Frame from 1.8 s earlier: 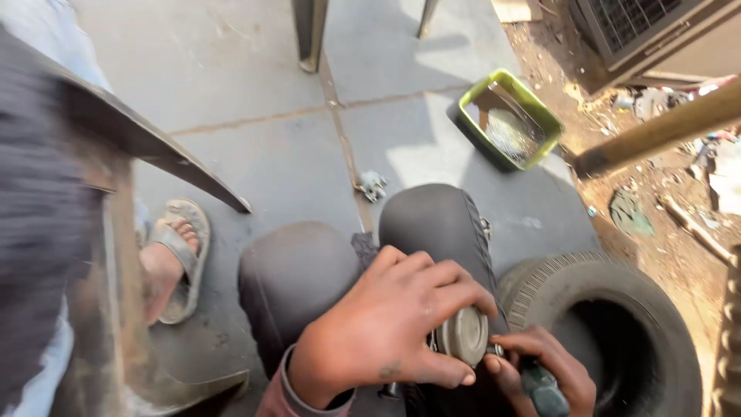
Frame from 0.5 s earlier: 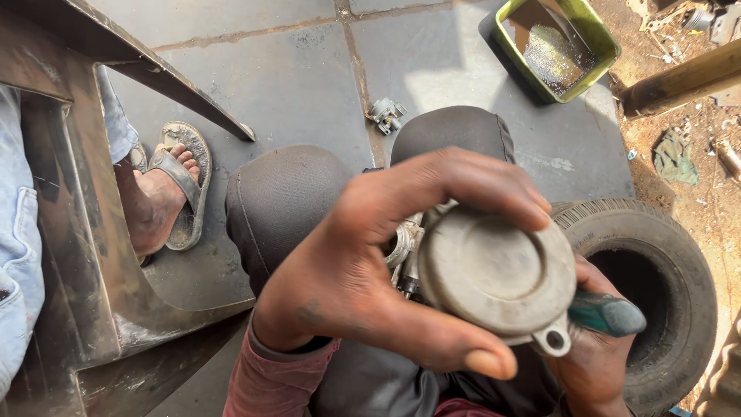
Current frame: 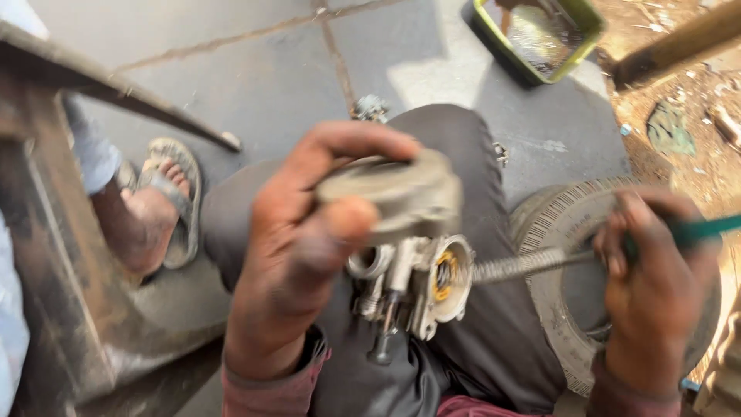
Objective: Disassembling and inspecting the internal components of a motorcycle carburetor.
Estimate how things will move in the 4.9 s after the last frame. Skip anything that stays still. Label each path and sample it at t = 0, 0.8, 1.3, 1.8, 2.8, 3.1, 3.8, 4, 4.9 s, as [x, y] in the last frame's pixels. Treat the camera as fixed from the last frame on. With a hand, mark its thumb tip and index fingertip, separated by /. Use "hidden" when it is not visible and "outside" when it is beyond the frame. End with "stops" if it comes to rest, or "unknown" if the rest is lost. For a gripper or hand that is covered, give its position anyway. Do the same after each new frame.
round metal carburetor cap: [391, 197] [353, 159] [340, 133] [252, 159] [454, 145] [432, 139] [419, 131] stops
green-handled screwdriver: [654, 240] [512, 157] [536, 92] [571, 182] [568, 210] [570, 213] [551, 193] [522, 171] [489, 177]
long coil spring: [515, 266] [513, 217] hidden hidden hidden hidden hidden hidden hidden
left hand: [360, 226]/[407, 157] [308, 191]/[347, 181] [317, 163]/[333, 137] [187, 111]/[195, 92] [450, 167]/[448, 148] [421, 163]/[431, 145] [383, 152]/[402, 149] [377, 154]/[393, 149] [363, 155]/[383, 151]
right hand: [634, 209]/[622, 200] [496, 165]/[508, 177] [511, 104]/[516, 112] [557, 180]/[576, 159] [567, 202]/[568, 200] [572, 203]/[571, 204] [543, 190]/[551, 184] [512, 172]/[520, 167] [492, 180]/[480, 168]

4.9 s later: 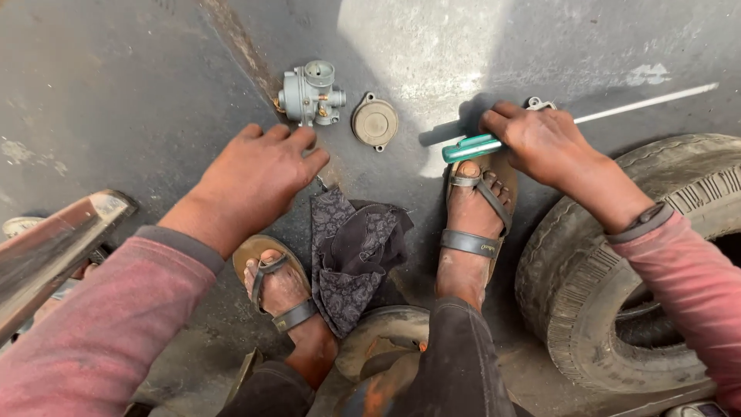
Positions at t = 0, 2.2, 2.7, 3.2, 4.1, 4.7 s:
green-handled screwdriver: [504, 140] hidden hidden hidden [585, 150] [613, 197]
left hand: [279, 181]/[312, 160] [276, 176]/[274, 153] [269, 177]/[267, 159] [253, 167]/[272, 146] [275, 190]/[293, 174] outside

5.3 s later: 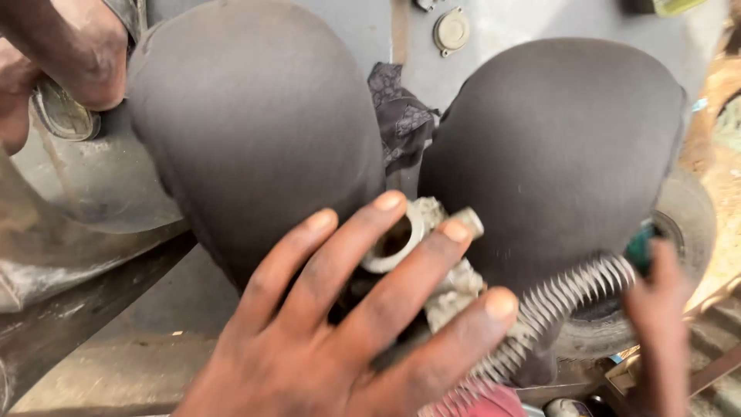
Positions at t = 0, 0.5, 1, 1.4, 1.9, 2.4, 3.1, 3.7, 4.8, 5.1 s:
metal carburetor body: [434, 272] [585, 342] [582, 309] [576, 287] [543, 288] [535, 269] [583, 289] outside [697, 333] [684, 321]
green-handled screwdriver: [643, 249] outside outside outside outside outside [682, 268] hidden hidden hidden
long coil spring: [538, 315] [538, 315] outside outside outside outside outside hidden hidden hidden
black slide piston with yellow rim and needle: hidden [591, 392] [596, 354] [591, 317] [535, 315] [530, 298] [588, 321] outside [716, 371] [701, 345]
left hand: [478, 374]/[501, 298] [592, 353]/[679, 354] [562, 347]/[664, 305] [554, 323]/[639, 251] [511, 330]/[544, 238] [490, 318]/[552, 229] [562, 347]/[578, 233] outside [698, 385]/outside [704, 402]/outside
right hand: [623, 264]/[645, 245] [734, 374]/outside outside outside outside outside [659, 263]/[701, 260] outside outside/[720, 387] [649, 392]/[696, 378]

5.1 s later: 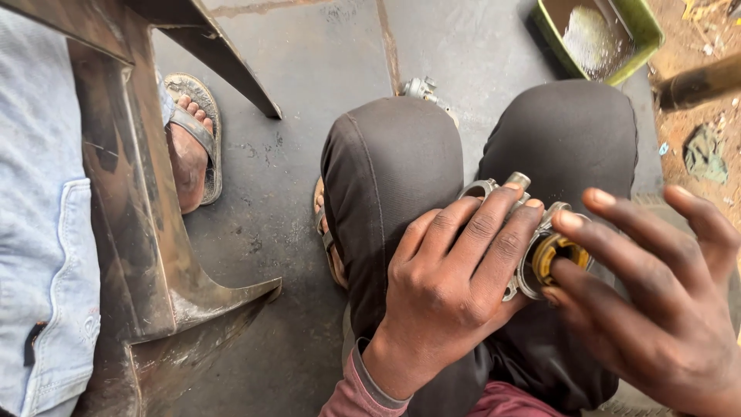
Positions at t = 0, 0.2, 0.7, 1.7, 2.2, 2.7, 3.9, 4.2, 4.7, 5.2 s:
metal carburetor body: [527, 237] [535, 239] [539, 238] [554, 247] [555, 240] [547, 223] [538, 226] [538, 226] [538, 225] [541, 220]
black slide piston with yellow rim and needle: [559, 259] [578, 264] [673, 246] [737, 238] [692, 287] [663, 319] [659, 258] [669, 258] [659, 255] [671, 266]
left hand: [556, 272]/[536, 205] [557, 265]/[539, 205] [553, 266]/[532, 204] [573, 272]/[532, 201] [580, 284]/[515, 185] [569, 266]/[522, 208] [557, 258]/[530, 191] [559, 260]/[530, 193] [560, 256]/[535, 193] [551, 249]/[536, 193]
right hand: [556, 297]/[563, 274] [592, 309]/[595, 288] [730, 265]/[723, 209] outside unknown

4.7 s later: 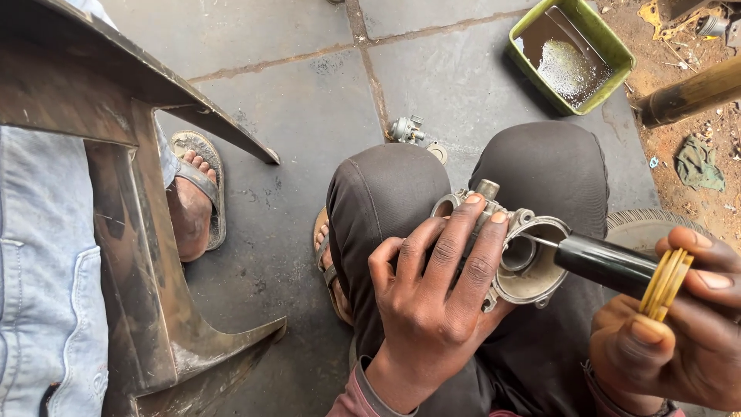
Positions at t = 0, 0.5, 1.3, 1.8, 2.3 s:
black slide piston with yellow rim and needle: [619, 269] [630, 278] [622, 256] [619, 249] [647, 252]
left hand: [533, 275]/[502, 219] [525, 269]/[503, 220] [523, 268]/[501, 217] [515, 262]/[499, 215] [520, 257]/[503, 212]
right hand: [648, 334]/[659, 279] [649, 346]/[658, 286] [644, 324]/[657, 268] [640, 318]/[654, 264] [703, 291]/[730, 241]

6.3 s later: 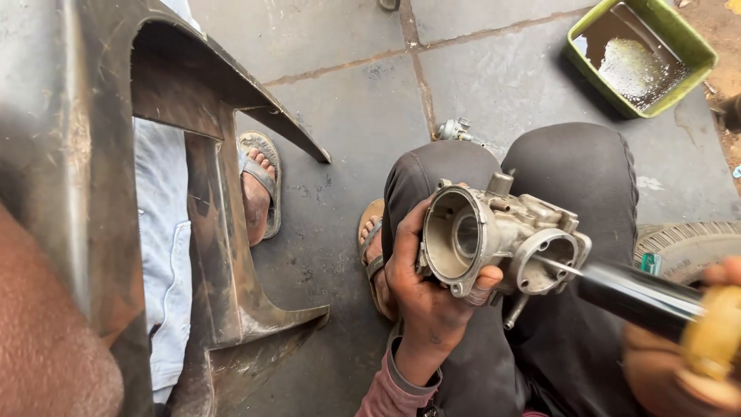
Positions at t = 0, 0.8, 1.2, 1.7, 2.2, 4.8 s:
metal carburetor body: [498, 241] [501, 236] [502, 240] [505, 235] [506, 235] [477, 198]
black slide piston with yellow rim and needle: [648, 303] [578, 283] [613, 310] [579, 272] [618, 283] hidden
left hand: [500, 277]/[446, 198] [492, 268]/[443, 200] [488, 268]/[443, 199] [508, 267]/[447, 200] [505, 266]/[449, 200] [416, 189]/[483, 164]
right hand: [682, 373]/outside [584, 329]/[637, 321] [648, 346]/[701, 315] [582, 324]/[626, 305] [600, 333]/[640, 315] unknown

